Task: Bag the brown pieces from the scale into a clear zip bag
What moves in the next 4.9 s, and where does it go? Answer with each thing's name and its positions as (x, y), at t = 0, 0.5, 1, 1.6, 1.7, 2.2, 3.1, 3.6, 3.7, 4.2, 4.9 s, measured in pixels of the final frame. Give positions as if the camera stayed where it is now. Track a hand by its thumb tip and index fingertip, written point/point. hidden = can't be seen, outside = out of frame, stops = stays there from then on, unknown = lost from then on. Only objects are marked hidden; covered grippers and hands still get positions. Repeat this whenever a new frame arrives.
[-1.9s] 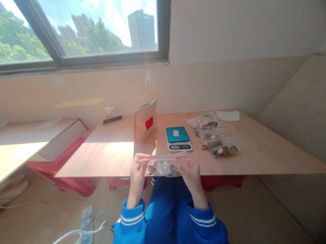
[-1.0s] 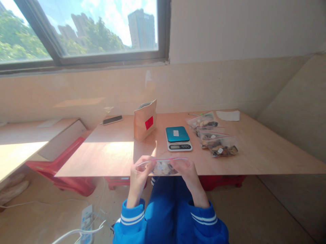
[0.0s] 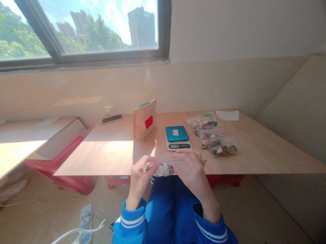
clear zip bag of brown and pale pieces: (165, 168) (164, 170) (165, 170) (164, 169) (165, 168) (168, 168) (164, 172) (161, 170) (162, 170) (160, 169) (175, 163)
left hand: (159, 164)/(159, 164) (160, 164)/(160, 164) (160, 164)/(161, 164) (160, 163)/(161, 164) (161, 164)/(161, 165) (163, 166)/(163, 161) (156, 162)/(160, 164) (146, 159)/(151, 161) (146, 159)/(151, 162) (141, 160)/(146, 160) (151, 155)/(157, 154)
right hand: (174, 162)/(173, 157) (172, 165)/(171, 166) (172, 163)/(172, 166) (170, 164)/(170, 163) (169, 165)/(168, 164) (177, 158)/(173, 164) (171, 160)/(170, 167) (172, 160)/(173, 166) (173, 160)/(174, 167) (177, 160)/(178, 164) (196, 153)/(187, 161)

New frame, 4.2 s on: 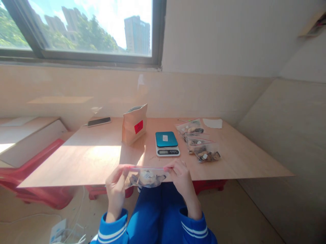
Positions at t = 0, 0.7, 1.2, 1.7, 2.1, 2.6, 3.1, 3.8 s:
clear zip bag of brown and pale pieces: (147, 177) (162, 170) (207, 162) (207, 163) (206, 158) (206, 160) (204, 159) (204, 158)
left hand: (127, 167)/(132, 167) (138, 161)/(145, 161) (134, 160)/(141, 164) (135, 161)/(142, 165) (131, 163)/(138, 168) (129, 161)/(135, 166) (126, 159)/(132, 164) (129, 159)/(135, 163)
right hand: (165, 166)/(165, 171) (183, 160)/(174, 167) (223, 151)/(220, 155) (204, 162)/(212, 157) (203, 159)/(210, 153) (207, 165)/(223, 160) (195, 157)/(202, 151) (195, 159)/(201, 153)

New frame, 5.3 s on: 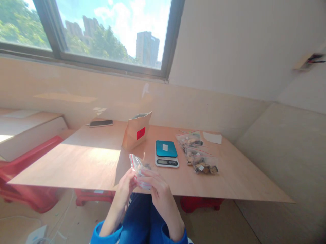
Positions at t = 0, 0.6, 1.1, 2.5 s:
clear zip bag of brown and pale pieces: (141, 172) (139, 172) (142, 172) (158, 172)
left hand: (139, 170)/(142, 170) (140, 172)/(136, 184) (142, 172)/(143, 182) (146, 174)/(150, 166)
right hand: (150, 183)/(136, 178) (139, 184)/(135, 177) (143, 181)/(143, 184) (177, 169)/(174, 170)

